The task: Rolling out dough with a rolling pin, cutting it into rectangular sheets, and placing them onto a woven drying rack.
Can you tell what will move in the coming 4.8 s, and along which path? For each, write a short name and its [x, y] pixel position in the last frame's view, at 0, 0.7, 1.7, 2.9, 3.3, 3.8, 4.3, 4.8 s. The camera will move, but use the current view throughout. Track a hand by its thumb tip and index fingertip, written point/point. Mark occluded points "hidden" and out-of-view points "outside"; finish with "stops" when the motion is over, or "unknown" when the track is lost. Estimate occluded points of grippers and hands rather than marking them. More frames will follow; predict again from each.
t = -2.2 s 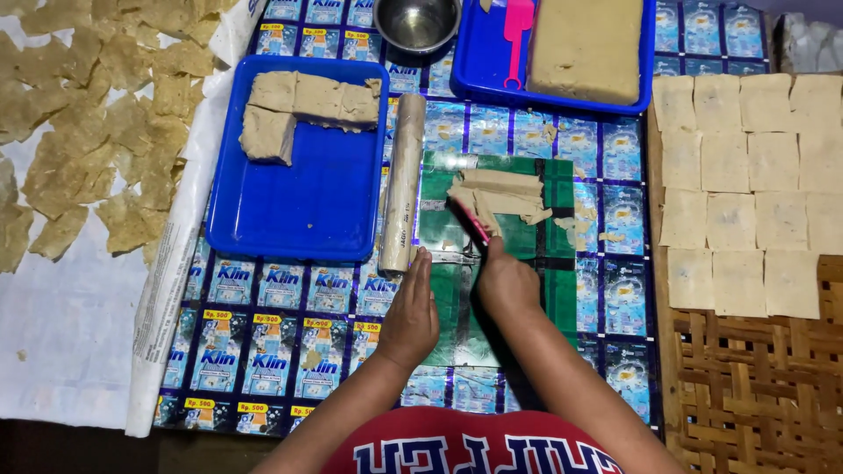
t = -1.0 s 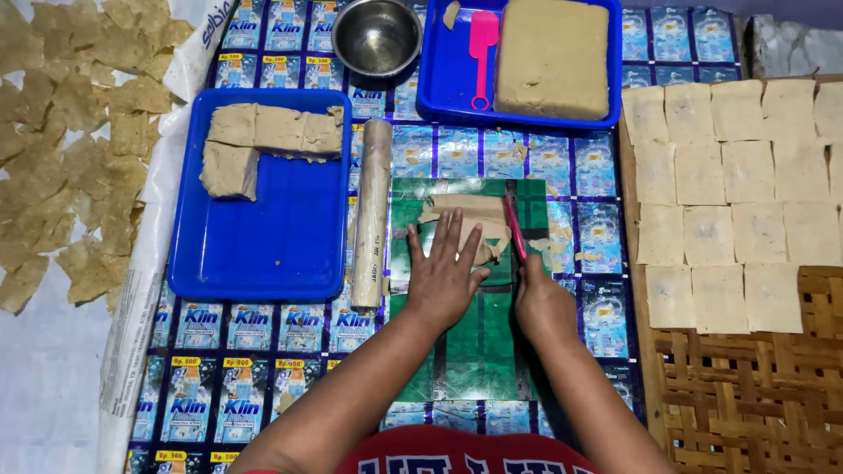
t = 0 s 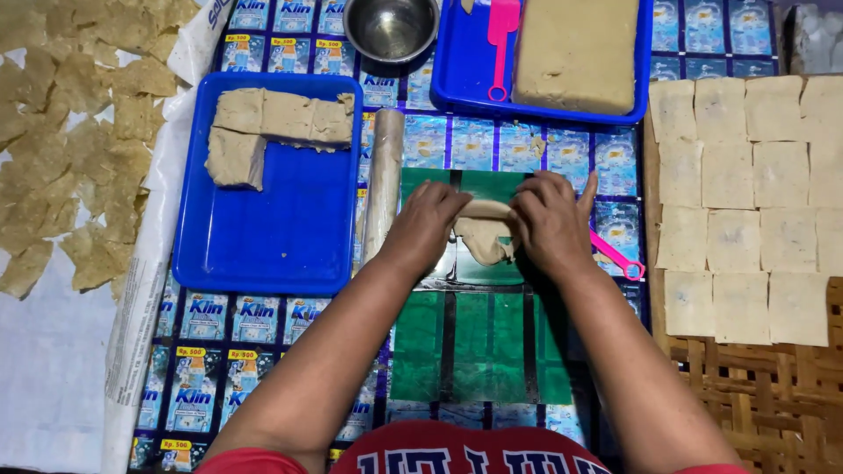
pink plastic spatula: [601, 245] [594, 223] [586, 247] stops
plastic-wrapped rolling pin: [383, 192] [392, 204] [486, 231] [480, 240] [473, 253] [469, 265] [470, 258] [461, 289]
piece of beige dough: [483, 224] [473, 267] stops
left hand: [456, 219]/[469, 200] [384, 243]/[365, 209] [453, 197]/[439, 208] [448, 202]/[429, 206] [432, 202]/[418, 178] [427, 239]/[418, 207] [431, 220]/[420, 185] [438, 257]/[425, 226]
right hand: [509, 211]/[515, 207] [592, 229]/[601, 224] [521, 211]/[536, 219] [515, 220]/[534, 220] [513, 213]/[515, 175] [510, 245]/[509, 206] [510, 225]/[513, 190] [505, 323]/[505, 277]

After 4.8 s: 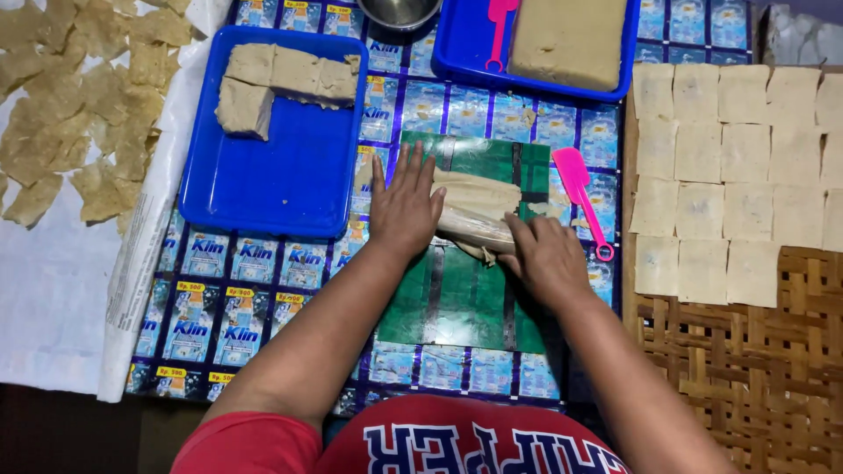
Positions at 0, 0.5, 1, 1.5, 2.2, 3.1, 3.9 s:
plastic-wrapped rolling pin: [464, 225] [500, 255] [488, 212] [467, 239] [459, 182] [505, 252] [502, 232]
left hand: [443, 190]/[431, 158] [508, 197]/[515, 158] [481, 178]/[488, 122] [455, 229]/[452, 188] [437, 117]/[423, 88] [512, 207]/[523, 170] [488, 165]/[502, 126]
right hand: [504, 262]/[508, 216] [508, 292]/[534, 257] [516, 233]/[538, 200] [502, 249]/[525, 206] [508, 128]/[515, 95] [507, 314]/[540, 290] [524, 318]/[552, 278]

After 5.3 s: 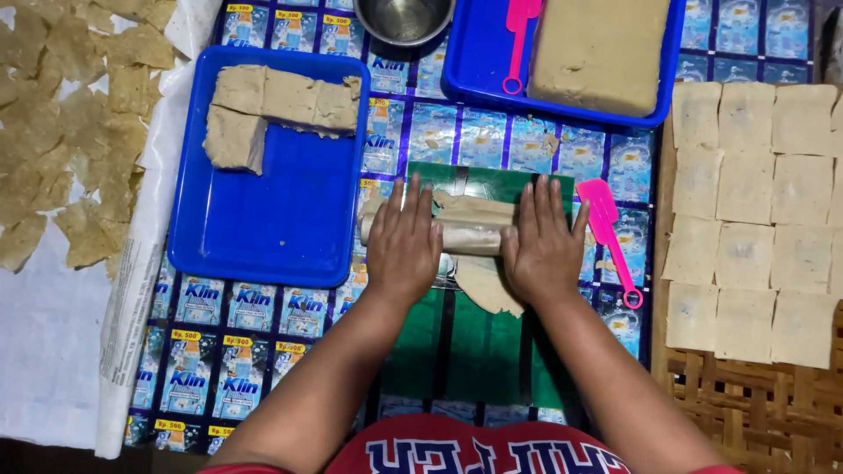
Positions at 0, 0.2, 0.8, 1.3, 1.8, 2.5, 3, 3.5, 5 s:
pink plastic spatula: [610, 237] [610, 237] [610, 237] [602, 210] [536, 303] [530, 272] [556, 247] [581, 270] [516, 309]
plastic-wrapped rolling pin: [461, 237] [463, 206] [470, 192] [464, 186] [424, 190] [422, 191] [423, 191] [424, 196] [420, 201]
left hand: [440, 225]/[428, 187] [439, 168]/[429, 136] [453, 140]/[429, 108] [437, 240]/[413, 209] [425, 265]/[426, 223] [425, 265]/[431, 229] [426, 265]/[432, 231] stops
right hand: [506, 226]/[525, 186] [507, 170]/[528, 130] [526, 153]/[540, 113] [588, 220]/[611, 215] [530, 315]/[546, 309] [522, 282]/[543, 271] [558, 258]/[570, 255] [584, 277]/[581, 273] [514, 314]/[517, 310]

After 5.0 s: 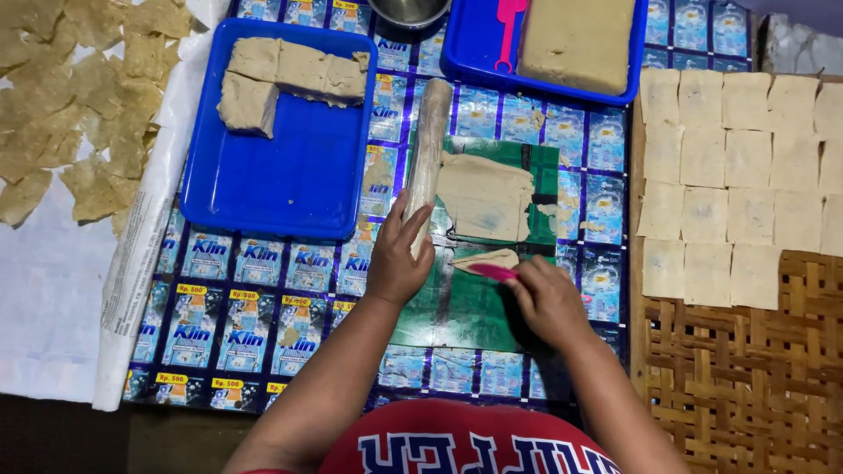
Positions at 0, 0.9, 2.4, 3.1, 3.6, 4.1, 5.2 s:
pink plastic spatula: [514, 278] [485, 271] [465, 239] [571, 238] [577, 214] [566, 222] [550, 245]
right hand: [511, 283]/[514, 279] [485, 290]/[492, 268] [461, 246]/[475, 245] [575, 251]/[570, 234] [570, 219]/[575, 218] [569, 236]/[574, 226] [547, 254]/[556, 258]

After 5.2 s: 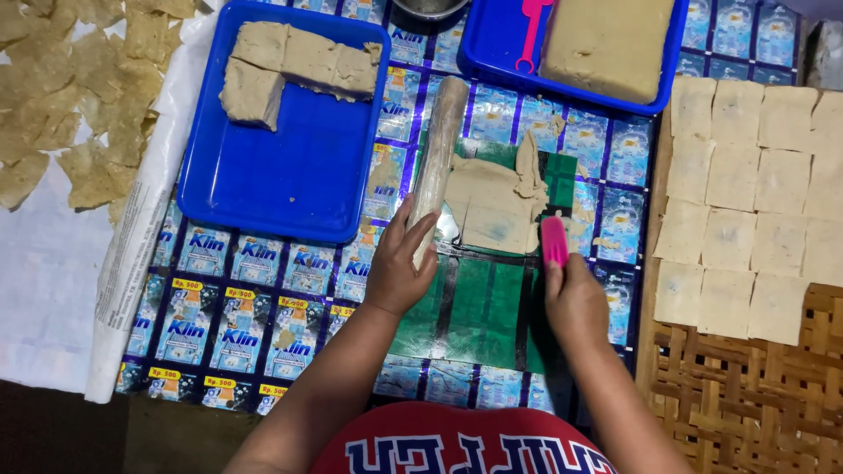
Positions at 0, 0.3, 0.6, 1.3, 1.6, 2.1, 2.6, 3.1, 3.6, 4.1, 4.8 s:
pink plastic spatula: [556, 258] [569, 242] [548, 244] [593, 211] [582, 236] [572, 219] [540, 208] [554, 245] [536, 257] [486, 246] [522, 249]
plastic-wrapped rolling pin: [436, 171] [434, 170] [433, 173] [433, 173] [434, 173] [433, 172] [434, 171] [432, 173] [426, 155] stops
rectangular dough sheet: hidden hidden hidden hidden hidden hidden [498, 230] [498, 230] [498, 230] [465, 233] [470, 216]
left hand: [429, 247]/[440, 214] [429, 248]/[438, 215] [429, 250]/[439, 216] [429, 249]/[440, 216] [429, 249]/[440, 216] [429, 249]/[439, 215] [428, 249]/[438, 215] [425, 247]/[434, 216] [496, 261]/[518, 233] [447, 216]/[485, 212] [466, 208]/[466, 200]
right hand: [551, 267]/[561, 273] [567, 255]/[577, 261] [545, 256]/[556, 261] [591, 223]/[603, 222] [587, 242]/[587, 239] [578, 222]/[577, 228] [537, 210]/[542, 214] [548, 254]/[559, 268] [531, 262]/[531, 281] [507, 288]/[514, 247] [524, 290]/[547, 255]

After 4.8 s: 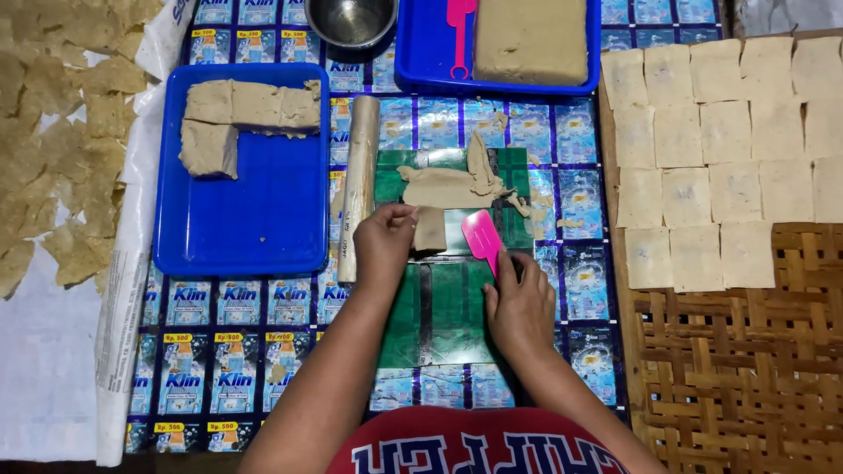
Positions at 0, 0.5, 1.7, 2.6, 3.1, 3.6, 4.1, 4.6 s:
pink plastic spatula: [493, 253] [489, 226] [489, 226] [489, 226] [505, 229] [524, 223] [458, 194] [457, 192]
piece of beige dough: [454, 187] [454, 187] [454, 187] [454, 187] [454, 187] [454, 187] [454, 187] [480, 163]
rectangular dough sheet: [428, 229] [460, 244] [826, 250] [818, 238] stops
left hand: [414, 221]/[413, 214] [452, 228]/[458, 217] outside outside [588, 256]/[609, 231] [467, 241]/[449, 208] [446, 234]/[436, 202] [437, 234]/[430, 197]
right hand: [486, 288]/[500, 251] [520, 221]/[473, 225] outside outside [639, 278]/[633, 265] [543, 261]/[551, 235] [459, 207]/[468, 204] [459, 203]/[468, 201]

